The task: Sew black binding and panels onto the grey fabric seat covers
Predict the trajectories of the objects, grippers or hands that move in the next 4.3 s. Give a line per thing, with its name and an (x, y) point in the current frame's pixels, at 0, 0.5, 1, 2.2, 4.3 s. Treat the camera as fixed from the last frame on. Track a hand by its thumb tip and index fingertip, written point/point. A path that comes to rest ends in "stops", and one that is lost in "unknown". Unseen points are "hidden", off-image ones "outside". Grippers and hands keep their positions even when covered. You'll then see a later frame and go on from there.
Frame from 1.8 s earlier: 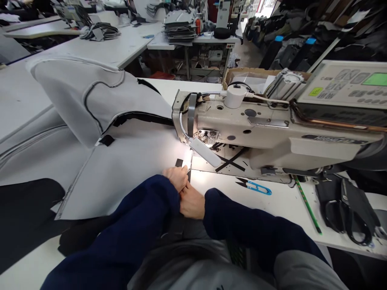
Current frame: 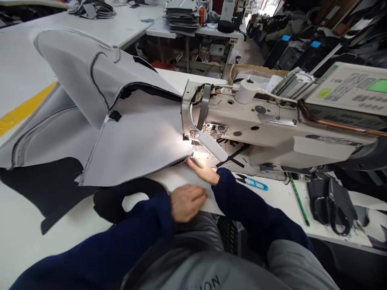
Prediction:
grey fabric seat cover: (112, 119) (115, 119) (115, 120) (120, 109) (111, 107)
left hand: (200, 200)/(203, 194) (167, 199)/(179, 190) (174, 187)/(186, 181) (180, 165)/(187, 167) (171, 137)/(179, 130)
right hand: (187, 161)/(184, 167) (164, 220)/(170, 193) (159, 215)/(167, 194) (166, 188)/(171, 172) (172, 155)/(175, 142)

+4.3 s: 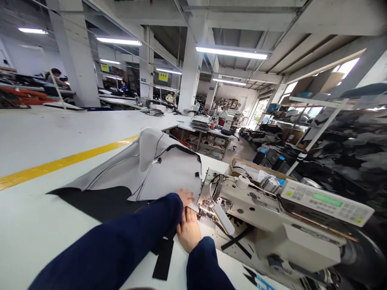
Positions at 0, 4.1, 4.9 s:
grey fabric seat cover: (148, 169) (140, 210) (82, 209)
left hand: (181, 202)/(189, 197) (162, 244)/(165, 240) (133, 221)/(145, 196)
right hand: (177, 222)/(182, 208) outside outside/(162, 258)

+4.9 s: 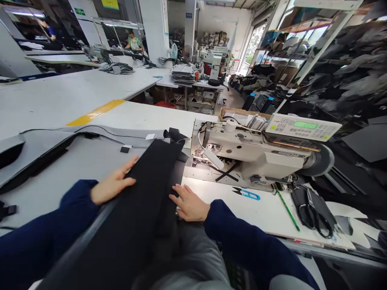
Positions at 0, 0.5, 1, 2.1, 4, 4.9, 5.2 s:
grey fabric seat cover: (76, 177) (76, 172) (47, 188) (85, 180) (101, 178) (96, 184) (104, 180)
black fabric panel: (127, 222) (136, 223) (149, 229) (155, 229) (172, 219) (181, 221) (182, 215)
left hand: (135, 177)/(140, 157) (174, 164)/(174, 159) (184, 164)/(184, 162) (184, 167)/(182, 166) unknown
right hand: (179, 211)/(171, 195) (169, 222)/(160, 210) (180, 206)/(172, 202) (173, 221)/(172, 219) (190, 207)/(187, 209) (191, 200)/(187, 197) (212, 172)/(212, 171)

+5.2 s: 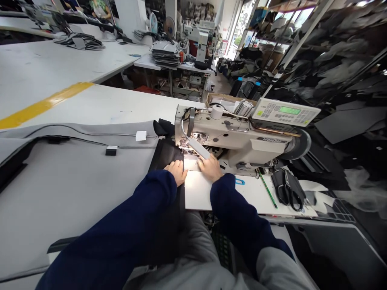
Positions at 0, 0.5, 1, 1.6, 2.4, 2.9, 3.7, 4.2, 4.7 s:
grey fabric seat cover: (70, 181) (58, 192) (58, 192) (58, 192) (58, 192) (69, 180) (74, 176) stops
black fabric panel: (167, 209) (165, 207) (165, 207) (165, 207) (160, 206) (163, 210) (163, 209) (163, 217) (164, 212)
short black strap: (223, 163) (204, 170) (178, 180) (182, 171) (171, 152) (184, 153) (182, 148) (181, 143) (181, 143)
left hand: (187, 170)/(182, 162) (185, 169)/(186, 175) (182, 168)/(182, 171) (183, 165)/(185, 171) (169, 156)/(169, 159) (178, 157)/(177, 159) (178, 151)/(179, 145) (179, 180)/(178, 169) (177, 178)/(178, 171)
right hand: (199, 162)/(200, 160) (203, 165)/(203, 165) (181, 187)/(181, 192) (182, 176)/(183, 184) (191, 205)/(183, 195) (186, 206)/(180, 200) (181, 210)/(180, 210) (175, 219)/(173, 218) (174, 208)/(173, 204)

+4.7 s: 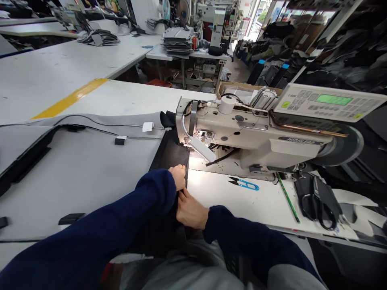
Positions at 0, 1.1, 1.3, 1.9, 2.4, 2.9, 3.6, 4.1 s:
grey fabric seat cover: (82, 173) (86, 159) (90, 152) (100, 138) (100, 137) (105, 133) (108, 128) (109, 124)
black fabric panel: (164, 213) (171, 168) (173, 161) (173, 144) (169, 151) (172, 148) (172, 140) (174, 127)
left hand: (181, 178)/(184, 169) (179, 179)/(183, 173) (181, 173)/(184, 168) (186, 164)/(185, 162) (175, 175)/(185, 171) (179, 176)/(186, 172) (180, 166)/(188, 164) (185, 159)/(189, 157)
right hand: (176, 209)/(176, 204) (173, 209)/(174, 205) (176, 204)/(173, 199) (180, 182)/(171, 179) (177, 180)/(176, 178) (176, 190)/(177, 182) (175, 178)/(175, 173) (177, 171)/(178, 166)

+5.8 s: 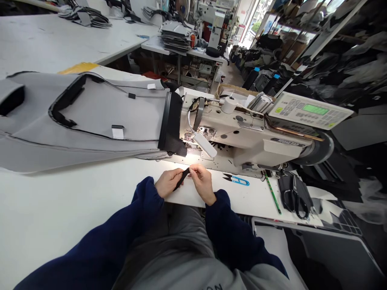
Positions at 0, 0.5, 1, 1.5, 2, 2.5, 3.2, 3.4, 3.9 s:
grey fabric seat cover: (103, 114) (103, 114) (97, 114) (91, 114) (83, 115) (84, 115) (98, 111) (102, 110) (104, 111)
black fabric panel: (172, 127) (172, 127) (171, 122) (169, 121) (166, 122) (166, 122) (172, 120) (173, 118) (173, 117)
short black strap: (183, 176) (180, 169) (176, 151) (177, 150) (177, 150) (177, 150) (184, 152) stops
left hand: (183, 173)/(185, 180) (177, 171)/(177, 172) (170, 152)/(171, 154) (168, 146)/(168, 149) (168, 146)/(168, 149) (168, 147)/(168, 150) (181, 150)/(181, 153) (181, 147)/(181, 149) (182, 145)/(185, 138)
right hand: (191, 170)/(189, 172) (188, 168)/(186, 171) (186, 156)/(180, 154) (187, 154)/(181, 154) (187, 152)/(182, 153) (188, 155)/(182, 155) (186, 163)/(183, 160) stops

